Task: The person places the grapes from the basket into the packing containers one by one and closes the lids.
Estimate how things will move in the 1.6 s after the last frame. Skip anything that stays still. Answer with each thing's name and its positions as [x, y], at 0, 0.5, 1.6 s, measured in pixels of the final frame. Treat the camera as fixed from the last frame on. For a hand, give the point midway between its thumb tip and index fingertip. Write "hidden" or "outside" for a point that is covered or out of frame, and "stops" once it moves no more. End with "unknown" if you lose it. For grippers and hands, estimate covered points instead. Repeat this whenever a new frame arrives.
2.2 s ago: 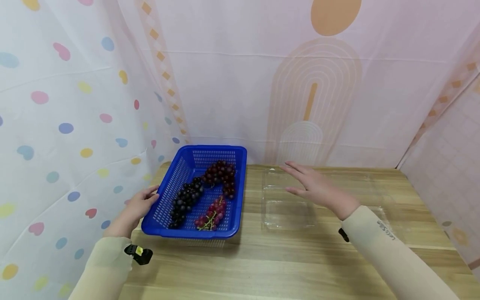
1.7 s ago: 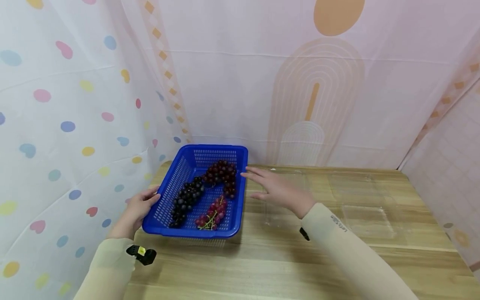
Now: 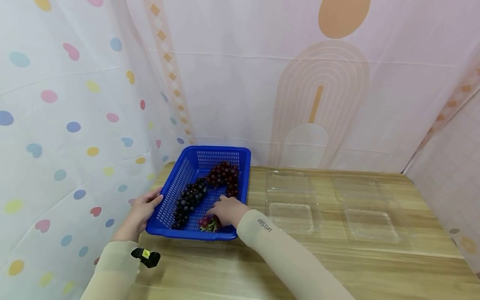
light red grape bunch: [211, 222] [212, 221] [202, 199]
right hand: [204, 217] [204, 216] [196, 194]

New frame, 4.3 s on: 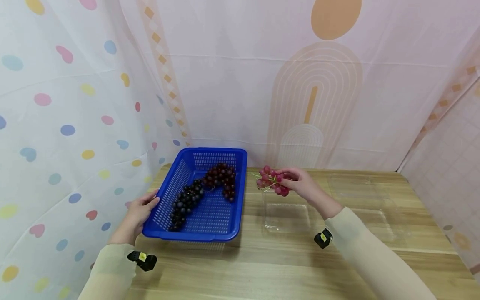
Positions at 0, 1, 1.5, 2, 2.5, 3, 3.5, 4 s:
light red grape bunch: [273, 181] [291, 196] [290, 205] [286, 212] [283, 215] stops
right hand: [267, 177] [282, 192] [281, 201] [277, 207] [275, 211] stops

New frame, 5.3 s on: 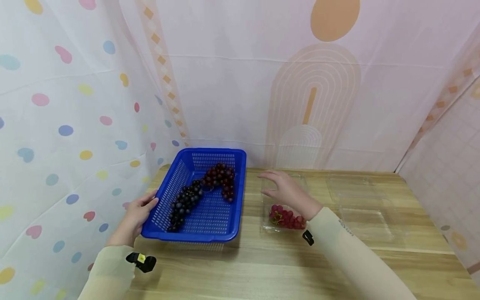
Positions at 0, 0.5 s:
right hand: [248, 183] [221, 179]

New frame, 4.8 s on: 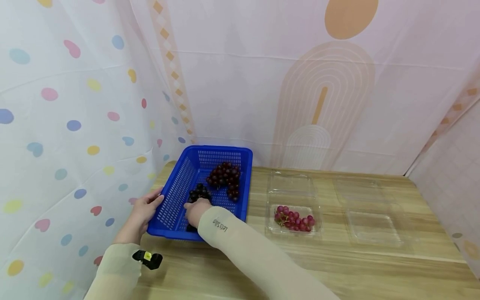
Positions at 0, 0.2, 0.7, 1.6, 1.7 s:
right hand: [184, 220] [181, 218] [186, 222] [186, 197] [189, 194]

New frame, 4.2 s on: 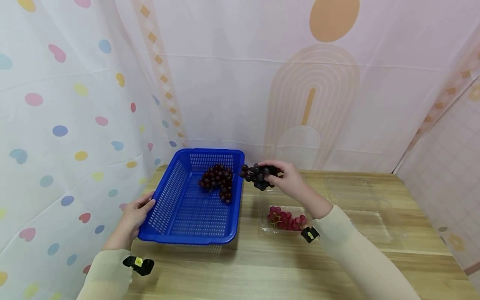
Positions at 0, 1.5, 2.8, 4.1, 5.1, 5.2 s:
black grape bunch: [259, 176] [294, 196] [272, 202] [281, 205] stops
right hand: [250, 170] [277, 187] [259, 201] [270, 204] stops

